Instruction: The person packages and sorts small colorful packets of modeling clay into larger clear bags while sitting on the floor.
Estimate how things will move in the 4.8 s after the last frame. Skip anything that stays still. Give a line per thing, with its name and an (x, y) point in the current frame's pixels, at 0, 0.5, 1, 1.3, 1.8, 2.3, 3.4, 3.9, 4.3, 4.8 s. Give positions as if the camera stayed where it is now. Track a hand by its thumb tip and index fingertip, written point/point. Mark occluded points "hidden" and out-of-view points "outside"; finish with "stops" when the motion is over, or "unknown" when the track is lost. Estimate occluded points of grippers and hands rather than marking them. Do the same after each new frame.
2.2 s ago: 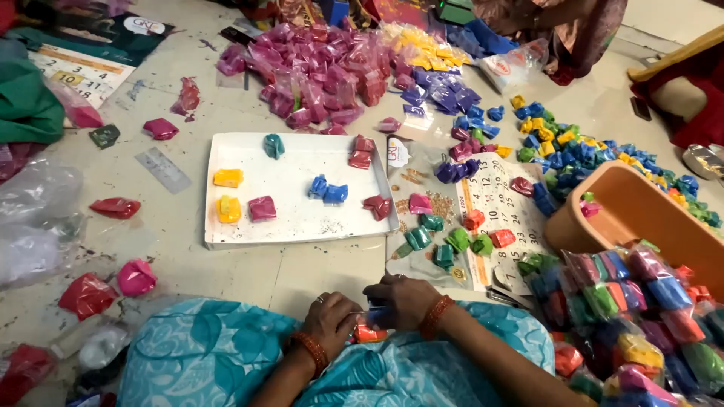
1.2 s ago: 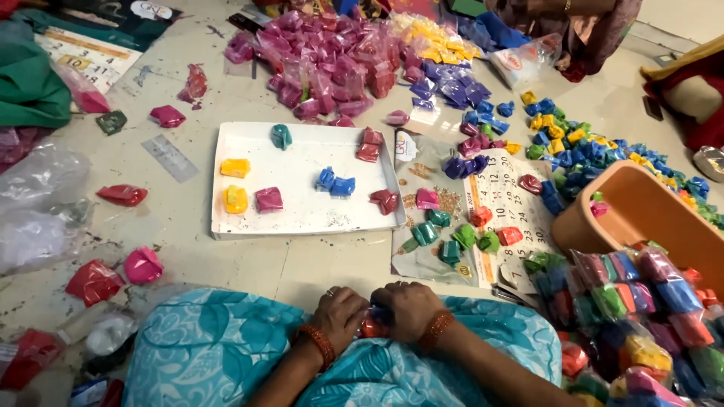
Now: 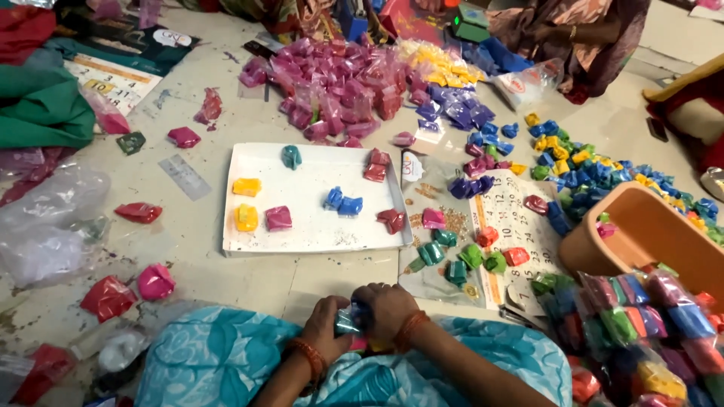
clear bag of assorted clay packets: (352, 328) (353, 313) (352, 319) (359, 318) (505, 255) (490, 318) stops
blue stapler: (361, 311) (416, 304) stops
yellow clay packet: (246, 218) (246, 218) (246, 218) (246, 218) (246, 218) (246, 218) (293, 244) (295, 254) (297, 261) (299, 270)
left hand: (349, 338)/(344, 303) (356, 348)/(340, 298) (338, 331)/(308, 307) (337, 307)/(344, 316) (273, 357)/(257, 316) (266, 293)/(246, 309) (283, 269)/(274, 265) (315, 294)/(306, 290) (307, 280)/(301, 281) (290, 254)/(283, 258)
right hand: (357, 320)/(358, 301) (368, 325)/(370, 288) (375, 295)/(379, 283) (366, 308)/(371, 309) (505, 253)/(513, 238) (469, 271)/(473, 269) (308, 244)/(308, 242) (333, 295)/(325, 268) (318, 294)/(323, 261) (327, 195)/(344, 185)

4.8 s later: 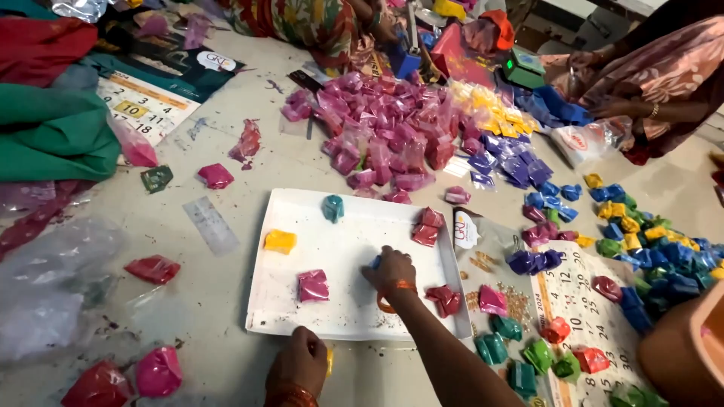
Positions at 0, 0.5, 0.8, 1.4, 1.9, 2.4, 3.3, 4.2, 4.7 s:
yellow clay packet: (328, 361) (314, 356) (306, 353) stops
blue clay packet: (374, 265) (354, 358) (358, 373) (357, 382) (356, 377) (357, 378) (355, 377) (331, 365) (335, 343)
dark red clay packet: (424, 235) (424, 235) (424, 235) (424, 235) (424, 235) (424, 235) (424, 235) (415, 234) (431, 273)
dark red clay packet: (431, 218) (431, 218) (431, 218) (431, 218) (431, 218) (431, 218) (431, 218) (421, 218) (396, 270)
left hand: (319, 340)/(311, 342) (336, 356)/(331, 350) (346, 382)/(342, 370) (351, 377)/(342, 364) (348, 379)/(338, 362) (350, 382)/(342, 362) (359, 375)/(342, 373) (362, 387)/(350, 384) (370, 372)/(358, 368)
right hand: (367, 264)/(386, 253) (373, 377)/(373, 348) (371, 384)/(375, 362) (369, 386)/(367, 376) (367, 391)/(374, 383) (367, 390)/(374, 388) (361, 372)/(379, 375) (425, 235)/(431, 202) (433, 278)/(435, 260)

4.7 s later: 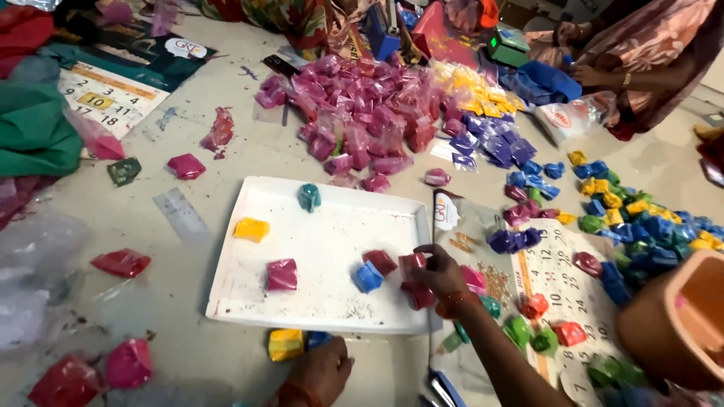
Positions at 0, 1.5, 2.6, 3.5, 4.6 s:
dark red clay packet: (412, 266) (351, 405) (358, 359) (356, 349) (356, 349)
teal clay packet: (309, 197) (309, 197) (309, 197) (326, 267) outside
left hand: (352, 366)/(340, 363) (344, 394)/(330, 391) (342, 350)/(332, 351) (318, 265)/(318, 267) outside/(335, 403)
right hand: (413, 271)/(415, 253) outside/(366, 403) (380, 368)/(383, 360) (385, 368)/(385, 361) outside/(370, 404)

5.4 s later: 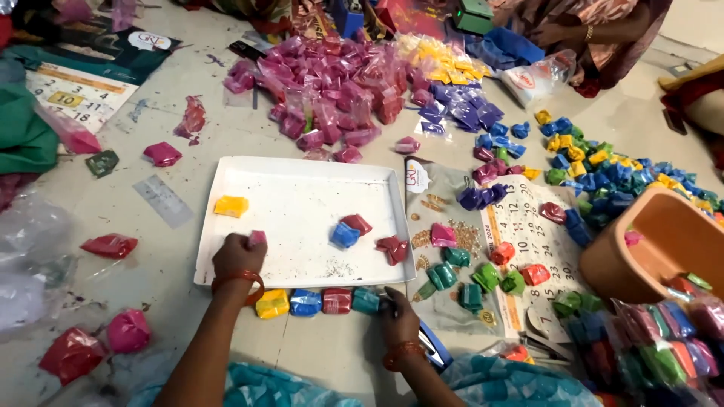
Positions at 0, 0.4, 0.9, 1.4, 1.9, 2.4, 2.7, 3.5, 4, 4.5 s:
magenta clay packet: (257, 239) (332, 320) (352, 352) (351, 343) (351, 343) (351, 352) (345, 356) (349, 356) (360, 349) (354, 351)
left hand: (262, 250)/(253, 249) (315, 319)/(323, 310) (345, 353)/(333, 340) (344, 344)/(340, 341) (339, 348)/(336, 341) (345, 338)/(339, 352) (337, 338)/(334, 348) (337, 333)/(340, 342) (348, 350)/(342, 345) (342, 349)/(338, 339)
right hand: (384, 303)/(386, 288) (361, 318)/(353, 317) (368, 345)/(373, 346) (364, 349)/(366, 347) (358, 348)/(362, 348) (360, 351)/(364, 355) (359, 351)/(358, 356) (366, 355)/(359, 341) (374, 339)/(368, 337) (364, 349)/(358, 340)

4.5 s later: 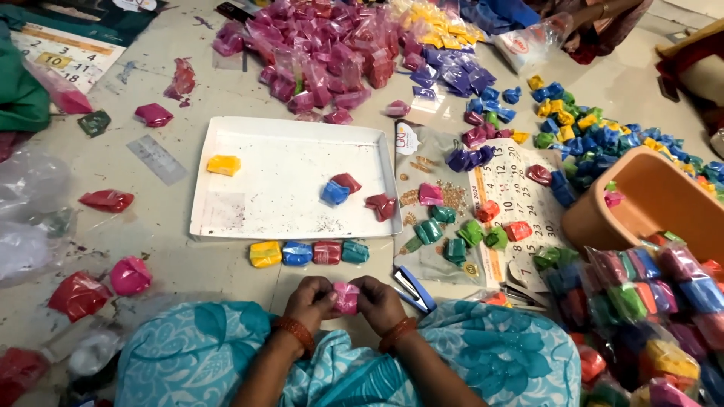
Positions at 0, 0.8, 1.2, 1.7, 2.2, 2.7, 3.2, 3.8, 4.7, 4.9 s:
left hand: (334, 296)/(331, 287) (335, 283)/(336, 289) (338, 293)/(334, 302) (331, 298)/(330, 301) (335, 296)/(331, 303) (334, 294)/(320, 287) (333, 303)/(330, 306) (341, 306)/(336, 296) stops
right hand: (355, 296)/(349, 288) (353, 302)/(355, 300) (354, 293)/(351, 303) (354, 302)/(355, 311) (354, 294)/(358, 304) (355, 296)/(356, 301) (355, 299)/(352, 304) (358, 301)/(351, 294) (357, 293)/(360, 302) (358, 296)/(363, 303)

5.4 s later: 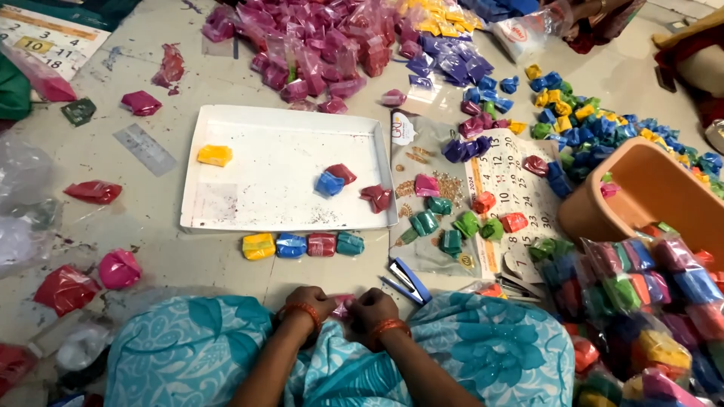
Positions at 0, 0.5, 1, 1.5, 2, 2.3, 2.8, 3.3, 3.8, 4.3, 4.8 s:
magenta clay packet: (342, 306) (340, 303) (339, 301) (313, 286) (231, 250) (235, 244) stops
green clay packet: (424, 223) (424, 223) (424, 223) (424, 223) (424, 223) (424, 223) (415, 229) (343, 287) (336, 294) (333, 287) (329, 284)
left hand: (335, 302)/(326, 302) (333, 300)/(322, 299) (337, 300)/(326, 288) (307, 295)/(295, 287) (218, 253)/(211, 256) (227, 245)/(214, 245) (316, 338)/(305, 333) (326, 300)/(319, 282) (333, 302)/(319, 289) (330, 295)/(318, 285) (326, 287)/(317, 279)
right hand: (347, 302)/(359, 307) (345, 304)/(361, 302) (347, 302)/(361, 300) (337, 303)/(331, 292) (337, 308)/(334, 304) (340, 286)/(337, 285) (416, 238)/(415, 218) (355, 290)/(341, 270) (348, 296)/(339, 287) (352, 296)/(344, 290) (347, 317)/(339, 278)

